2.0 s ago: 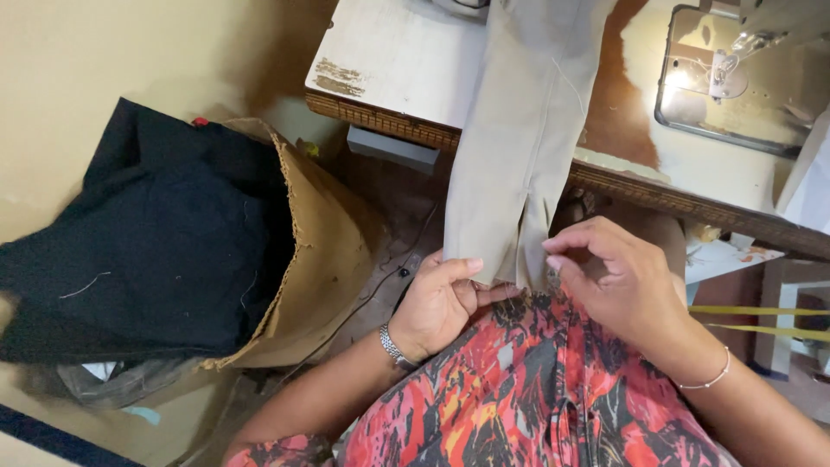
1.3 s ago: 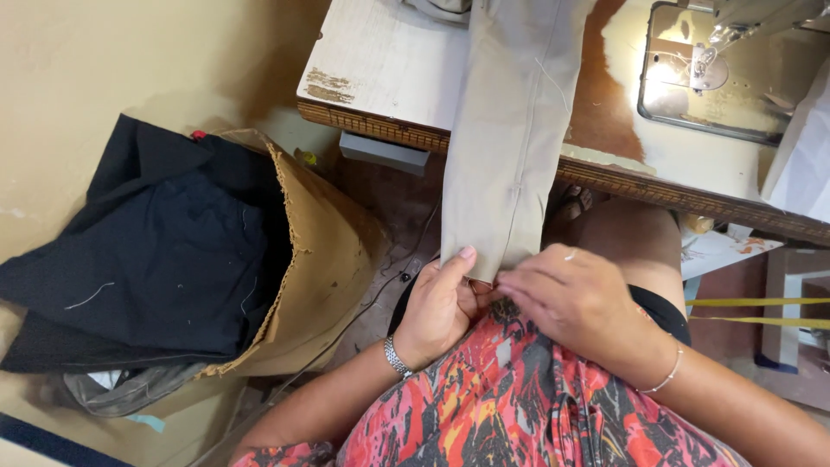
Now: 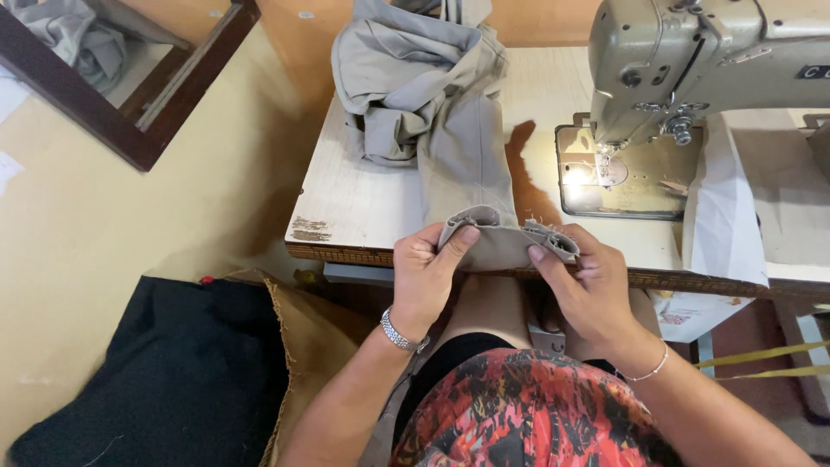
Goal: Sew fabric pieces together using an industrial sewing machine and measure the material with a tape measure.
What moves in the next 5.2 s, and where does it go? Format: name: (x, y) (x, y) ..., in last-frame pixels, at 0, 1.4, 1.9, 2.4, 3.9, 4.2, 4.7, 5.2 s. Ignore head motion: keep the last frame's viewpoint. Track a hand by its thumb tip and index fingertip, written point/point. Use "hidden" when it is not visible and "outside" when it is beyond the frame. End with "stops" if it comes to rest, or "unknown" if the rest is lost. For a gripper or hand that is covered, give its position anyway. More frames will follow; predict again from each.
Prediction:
khaki-grey garment: (441, 123) (461, 134) (458, 143) (460, 135) (457, 120) (453, 109) (462, 108) (462, 114)
left hand: (481, 221)/(482, 232) (516, 299)/(527, 281) (515, 322)/(535, 329) (547, 304)/(546, 301) (573, 181)/(569, 199) (563, 180)/(566, 187) (541, 216)/(533, 219) (538, 220)/(523, 217)
right hand: (538, 250)/(537, 244) (555, 316)/(544, 304) (567, 297)/(568, 294) (592, 287)/(596, 279) (551, 305)/(584, 270) (550, 308)/(573, 294) (597, 279)/(617, 295) (600, 274)/(599, 273)

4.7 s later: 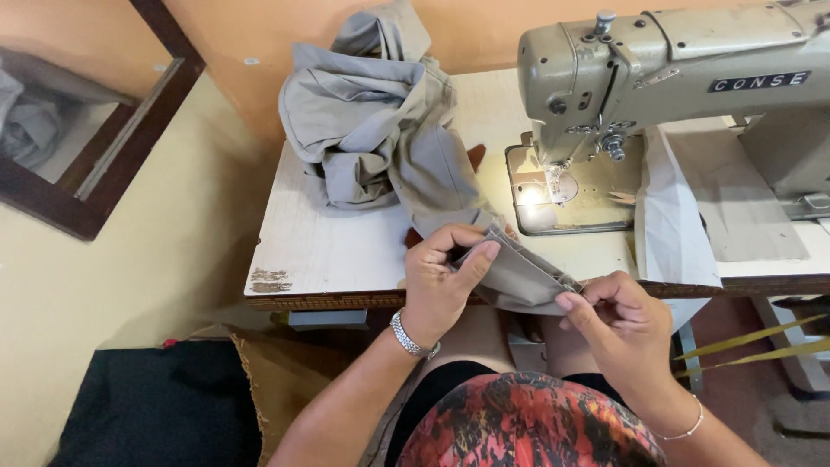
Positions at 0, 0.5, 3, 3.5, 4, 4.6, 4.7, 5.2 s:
khaki-grey garment: (405, 145) (409, 148) (421, 160) (402, 153) stops
yellow tape measure: (755, 345) (755, 345) (793, 382) (727, 357) (695, 341) (646, 323) (645, 329) (660, 325)
left hand: (493, 246)/(487, 249) (495, 246)/(481, 244) (511, 244)/(504, 245) (489, 259)/(524, 252) (498, 252)/(522, 250) (488, 244)/(521, 246) (487, 245)/(521, 247) (513, 260)/(510, 233)
right hand: (560, 300)/(581, 314) (566, 291)/(564, 290) (734, 391)/(709, 396) (614, 310)/(579, 300) (552, 313)/(576, 316) (530, 317)/(538, 292) (532, 294)/(524, 283) (534, 290)/(530, 314)

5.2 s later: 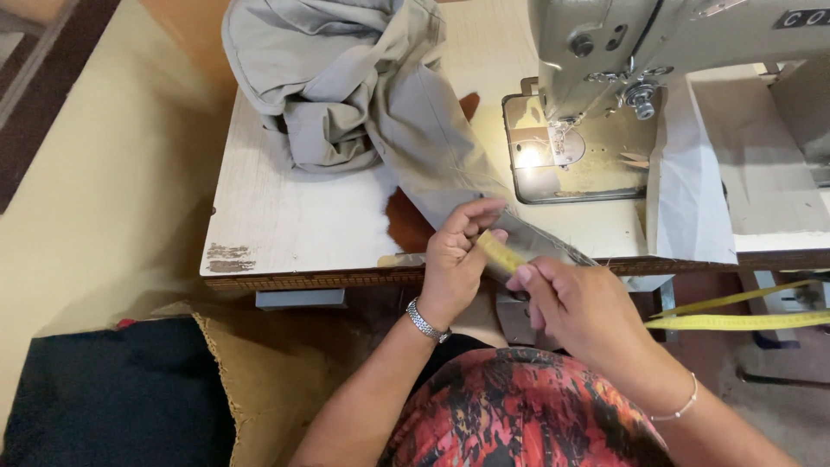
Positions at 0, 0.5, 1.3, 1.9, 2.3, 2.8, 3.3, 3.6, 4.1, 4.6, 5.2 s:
khaki-grey garment: (379, 110) (377, 105) (402, 105) (384, 108) (375, 109) (381, 83) (386, 93) (378, 93) (369, 97) stops
folded fabric strip with white interfacing: (689, 179) (689, 179) (689, 179) (689, 179) (689, 179) (689, 179) (689, 179) (689, 179) (733, 226) (649, 323) (703, 324)
yellow tape measure: (674, 322) (668, 311) (738, 309) (796, 354) (810, 292) stops
left hand: (504, 236)/(502, 204) (505, 237)/(491, 200) (487, 223)/(469, 199) (505, 246)/(489, 207) (526, 262)/(528, 221) (423, 166)/(410, 147) (394, 196)/(383, 204) (370, 236)/(351, 241) (585, 332)/(576, 324) (636, 273)/(673, 267) (527, 279)/(524, 218)
right hand: (527, 271)/(521, 296) (537, 249)/(530, 286) (588, 281)/(595, 306) (749, 378)/(743, 380) (552, 274)/(571, 245) (614, 207)/(623, 203) (579, 210)/(585, 186) (548, 206)/(558, 172) (740, 160)/(733, 139) (664, 345)/(650, 324) (753, 335)/(724, 326)

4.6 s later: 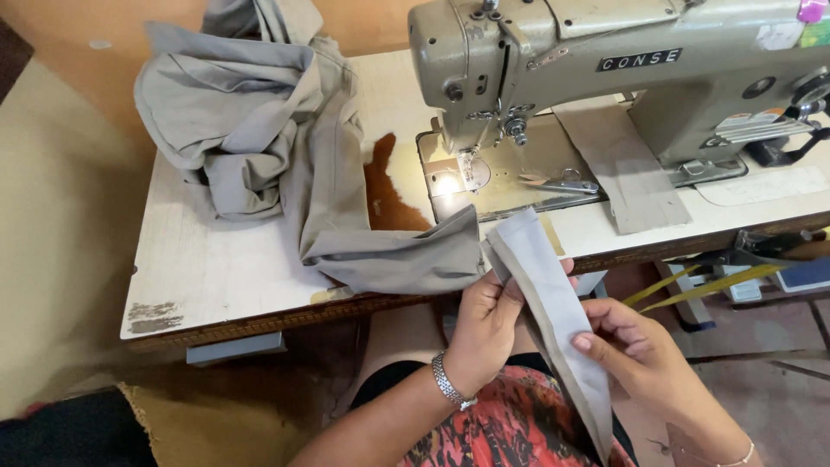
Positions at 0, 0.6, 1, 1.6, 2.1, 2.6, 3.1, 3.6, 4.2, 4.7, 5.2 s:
folded fabric strip with white interfacing: (558, 318) (609, 313) (521, 280) (485, 247) (503, 243) (470, 244) stops
left hand: (533, 275)/(564, 266) (456, 294)/(448, 240) (432, 232)/(454, 216) (390, 260)/(382, 244) (423, 315)/(416, 252) (434, 333)/(414, 258) (429, 326)/(411, 261) (538, 323)/(508, 243) (444, 316)/(391, 249) (443, 312)/(393, 251) (448, 319)/(402, 262)
right hand: (579, 337)/(567, 320) (647, 316)/(626, 312) (552, 272)/(531, 270) (565, 209)/(560, 211) (430, 319)/(439, 257) (465, 321)/(458, 244) (539, 290)/(548, 227) (536, 285)/(546, 231) (535, 282)/(558, 228) (509, 285)/(526, 221) (659, 313)/(628, 283)

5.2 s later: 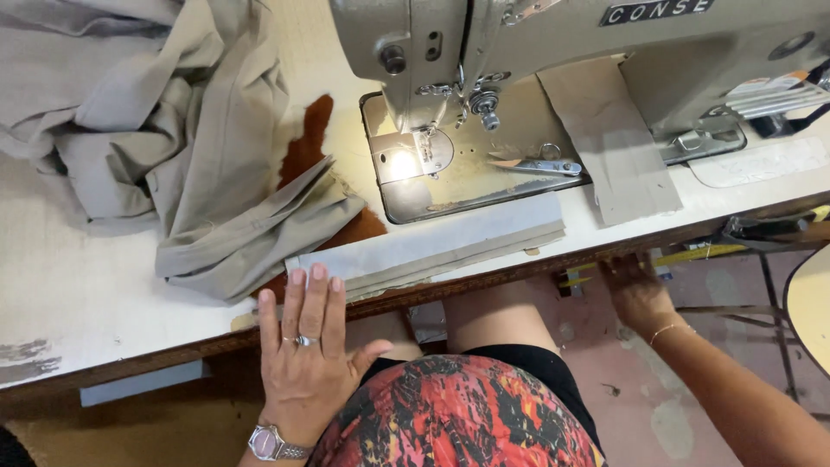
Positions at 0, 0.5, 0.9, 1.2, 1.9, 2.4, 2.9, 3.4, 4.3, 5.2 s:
yellow tape measure: (687, 256) (687, 256) (682, 268) (673, 273) (606, 361) (562, 410) outside (81, 449) (56, 394) (145, 335)
left hand: (397, 346)/(338, 282) (422, 392)/(386, 406) (414, 390)/(389, 388) (431, 390)/(397, 396) (596, 402)/(619, 388) (558, 432)/(577, 408) (455, 442)/(479, 414) (312, 308)/(303, 287) (412, 357)/(357, 287) (414, 361)/(358, 276)
right hand: (625, 290)/(597, 258) (672, 263)/(691, 231) (611, 274)/(648, 257) (614, 234)/(616, 234) (663, 267)/(643, 274) (681, 328)/(677, 326) (516, 417)/(494, 377) (393, 277)/(400, 279) (373, 255)/(385, 262) (454, 240)/(483, 257)

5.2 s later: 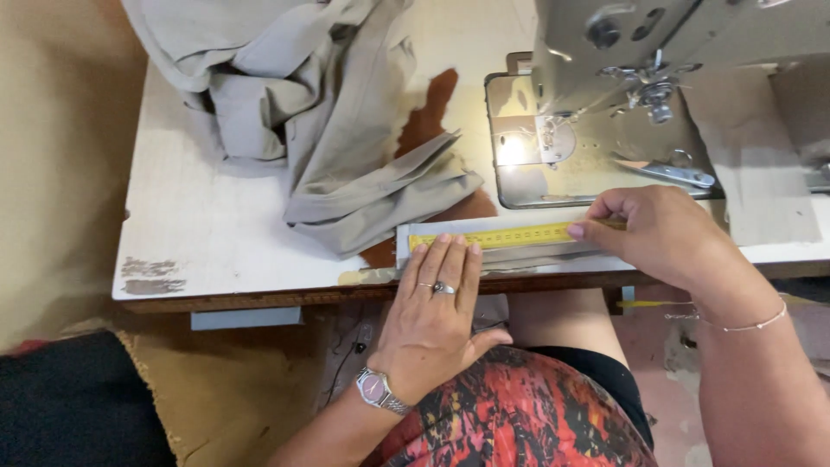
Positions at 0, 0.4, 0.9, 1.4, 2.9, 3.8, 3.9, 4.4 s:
yellow tape measure: (532, 235) (539, 233) (529, 234) (531, 235) (557, 244) (558, 245) (558, 244) (512, 247)
left hand: (515, 340)/(477, 247) (514, 335)/(474, 250) (511, 324)/(473, 248) (538, 322)/(522, 233) (564, 335)/(531, 247) (557, 329)/(536, 247) (554, 328)/(536, 246) (637, 333)/(638, 260)
right hand: (571, 227)/(596, 248) (587, 221)/(606, 240) (580, 224)/(603, 237) (578, 224)/(603, 238) (691, 234)/(699, 236) (700, 235)/(650, 238) (694, 237)/(654, 242) (671, 243)/(658, 251)

